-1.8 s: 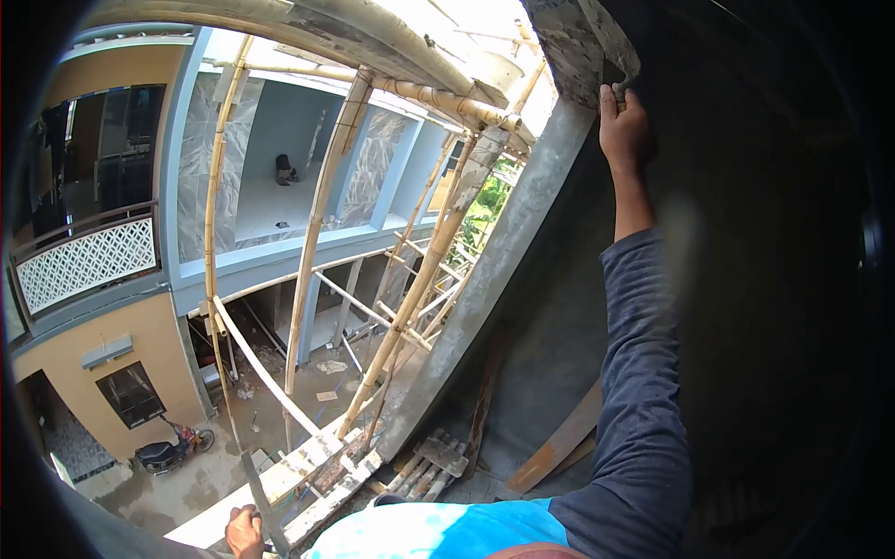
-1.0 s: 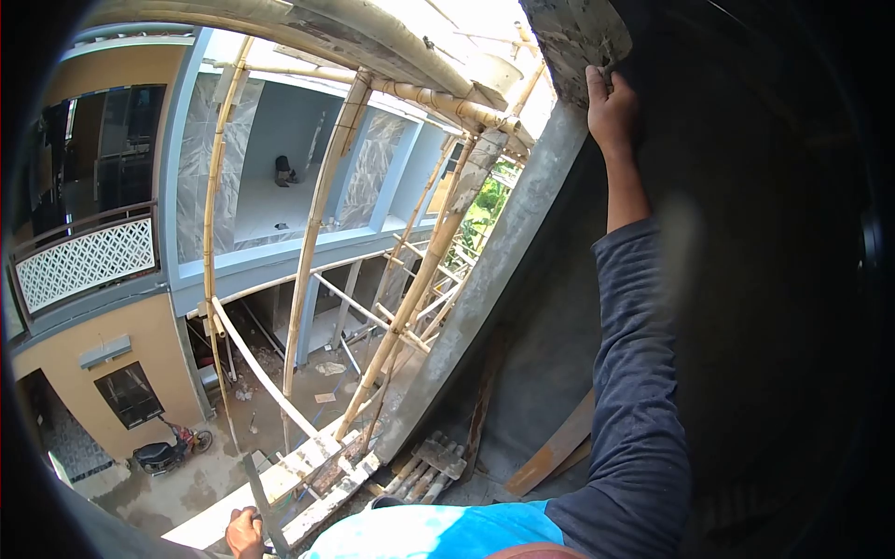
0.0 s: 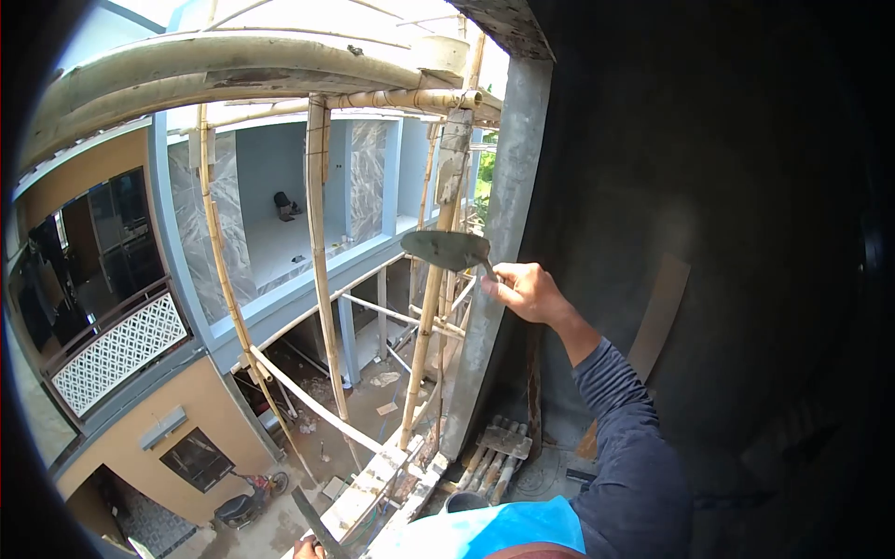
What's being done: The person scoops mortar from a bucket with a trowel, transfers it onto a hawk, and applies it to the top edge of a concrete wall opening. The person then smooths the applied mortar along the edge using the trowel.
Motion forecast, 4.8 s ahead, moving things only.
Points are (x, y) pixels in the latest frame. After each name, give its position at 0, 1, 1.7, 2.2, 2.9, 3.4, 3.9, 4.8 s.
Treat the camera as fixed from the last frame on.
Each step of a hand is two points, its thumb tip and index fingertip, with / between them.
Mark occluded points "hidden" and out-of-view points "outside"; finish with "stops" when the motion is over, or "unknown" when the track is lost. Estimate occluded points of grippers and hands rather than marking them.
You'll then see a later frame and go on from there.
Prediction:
pointed trowel with wooden handle: (452, 252) (496, 526) (521, 529) (521, 525) (486, 516) (448, 511) (426, 525) (431, 541)
flat rectangular steel hawk: (316, 521) (311, 479) (329, 548) outside outside outside outside (398, 542)
left hand: (316, 543)/(313, 536) (318, 482)/(326, 483) (326, 547)/(333, 547) outside outside outside outside outside
right hand: (486, 279)/(504, 281) (493, 541)/(496, 547) (524, 543)/(530, 547) (525, 541)/(530, 541) (495, 527)/(499, 525) (469, 512)/(472, 508) (425, 528)/(432, 530) (409, 537)/(409, 542)

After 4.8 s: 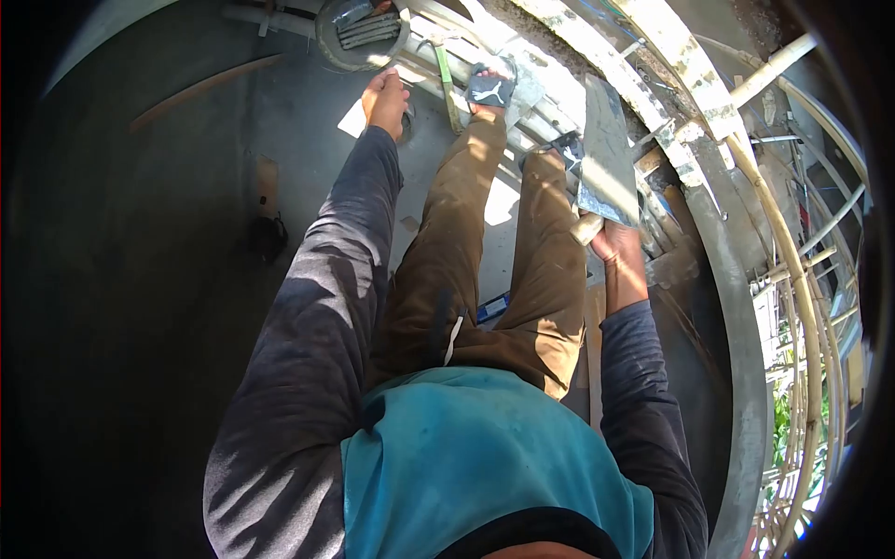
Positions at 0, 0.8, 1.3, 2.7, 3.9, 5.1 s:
pointed trowel with wooden handle: (587, 226) (610, 139) (605, 118) hidden (685, 336) (687, 299)
flat rectangular steel hawk: (607, 151) (584, 151) (576, 133) hidden (668, 309) (659, 275)
small clear plastic cup: (348, 14) (351, 10) (352, 12) (372, 0) (661, 263) (622, 142)
left hand: (394, 66)/(396, 68) (329, 17)/(333, 23) (335, 25)/(339, 28) (367, 10)/(366, 11) (623, 252)/(627, 250) (578, 138)/(576, 132)
right hand: (612, 184)/(601, 174) (589, 171)/(583, 168) (576, 155)/(574, 150) unknown

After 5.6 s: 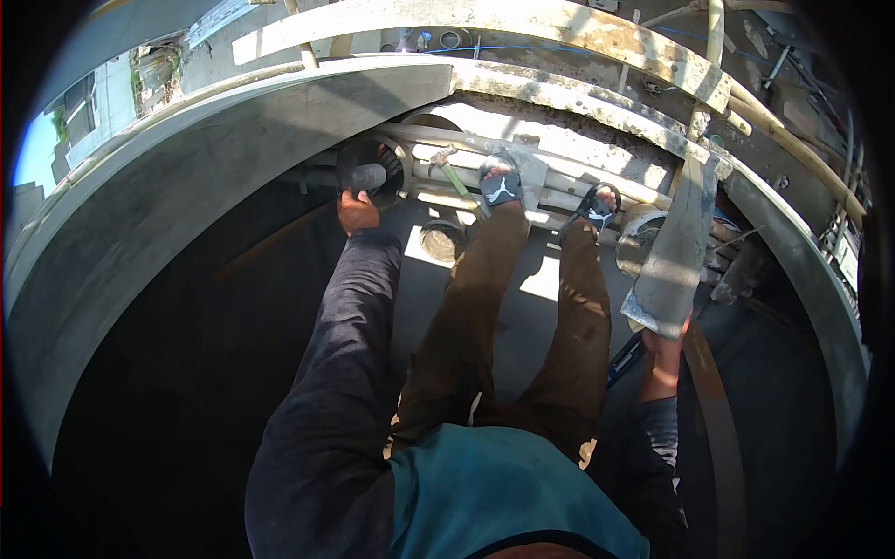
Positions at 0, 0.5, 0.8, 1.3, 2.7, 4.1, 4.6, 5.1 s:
pointed trowel with wooden handle: (730, 243) (690, 232) (683, 237) (654, 263) (644, 259) (665, 246) (660, 244) (647, 252)
flat rectangular steel hawk: (674, 247) (633, 242) (624, 244) (617, 251) stops
small clear plastic cup: (364, 177) (387, 164) hidden hidden hidden hidden hidden hidden
left hand: (365, 185)/(356, 182) (600, 241)/(610, 243) (617, 257)/(623, 256) (610, 245)/(599, 242) (620, 251)/(604, 247) stops
right hand: (680, 292)/(674, 271) (624, 281)/(648, 260) (632, 280)/(642, 264) (637, 298)/(644, 296) (635, 272)/(639, 267) (665, 256)/(662, 255) (658, 259)/(656, 257) (640, 266)/(646, 264)

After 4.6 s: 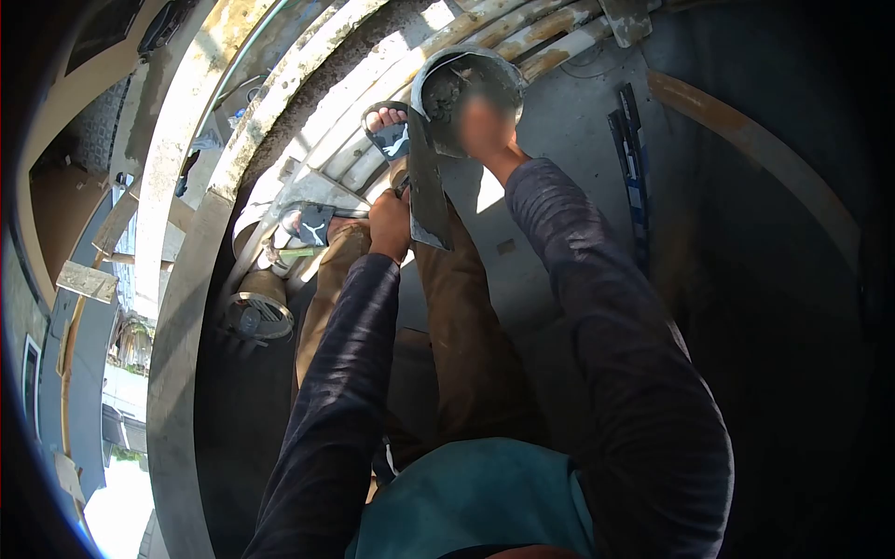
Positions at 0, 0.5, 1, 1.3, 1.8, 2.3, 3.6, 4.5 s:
pointed trowel with wooden handle: (461, 98) (468, 115) (477, 121) (481, 121) (485, 117) (477, 118) (470, 115) (467, 115)
left hand: (411, 184)/(397, 197) (407, 184)/(395, 199) (394, 194)/(394, 197) (403, 193)/(396, 198) (408, 194)/(397, 197) (411, 199)/(400, 201) (411, 205)/(403, 202) (416, 209)/(408, 202)
right hand: (477, 115)/(479, 111) (475, 141)/(487, 124) (480, 123)/(467, 138) (500, 132)/(477, 136) (497, 128)/(496, 138) (497, 123)/(503, 113) (480, 118)/(481, 125) (486, 137)/(492, 128)

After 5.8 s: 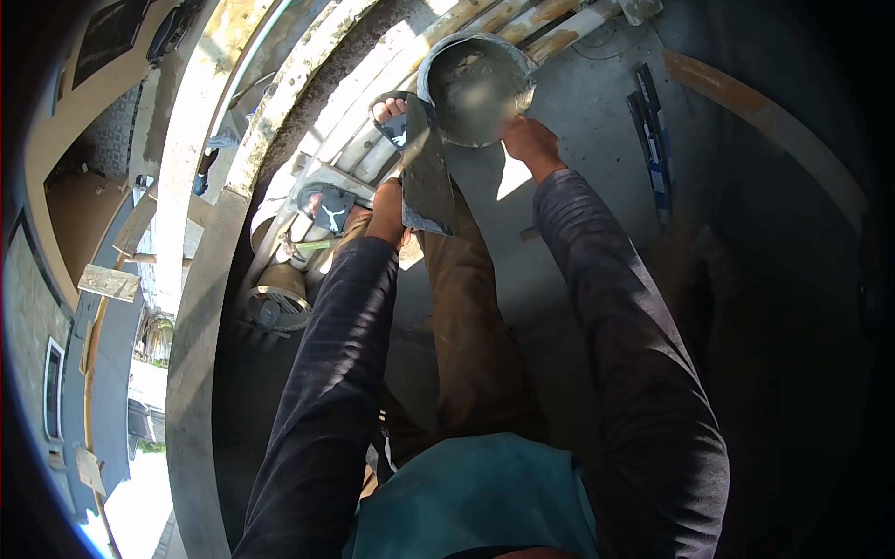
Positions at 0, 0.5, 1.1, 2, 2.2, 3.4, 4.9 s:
flat rectangular steel hawk: (425, 165) (425, 169) (390, 183) hidden hidden hidden hidden
left hand: (407, 185)/(410, 188) (404, 187)/(408, 185) (362, 196)/(381, 191) unknown
right hand: (501, 117)/(511, 122) (489, 126)/(497, 119) (508, 147)/(511, 142) unknown

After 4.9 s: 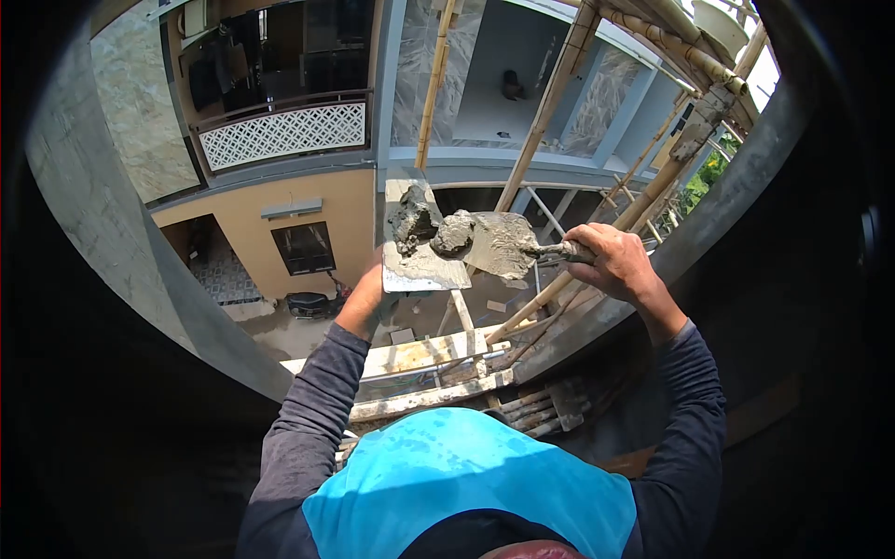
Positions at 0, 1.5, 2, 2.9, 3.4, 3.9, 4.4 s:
pointed trowel with wooden handle: (496, 243) (615, 177) (591, 166) (552, 192) (514, 251) (505, 280) (523, 212)
flat rectangular steel hawk: (420, 235) (467, 171) (430, 213) (428, 221) (432, 224) (429, 222) (423, 227)
left hand: (409, 256)/(419, 251) (469, 176)/(481, 178) (435, 211)/(447, 209) (429, 225)/(442, 211) (432, 254)/(431, 218) (424, 238)/(430, 221) (427, 242)/(435, 215)
right hand: (573, 264)/(573, 237) (707, 221)/(704, 184) (706, 165)/(695, 139) (663, 207)/(664, 183) (611, 242)/(608, 221) (601, 263)/(596, 238) (613, 230)/(612, 199)

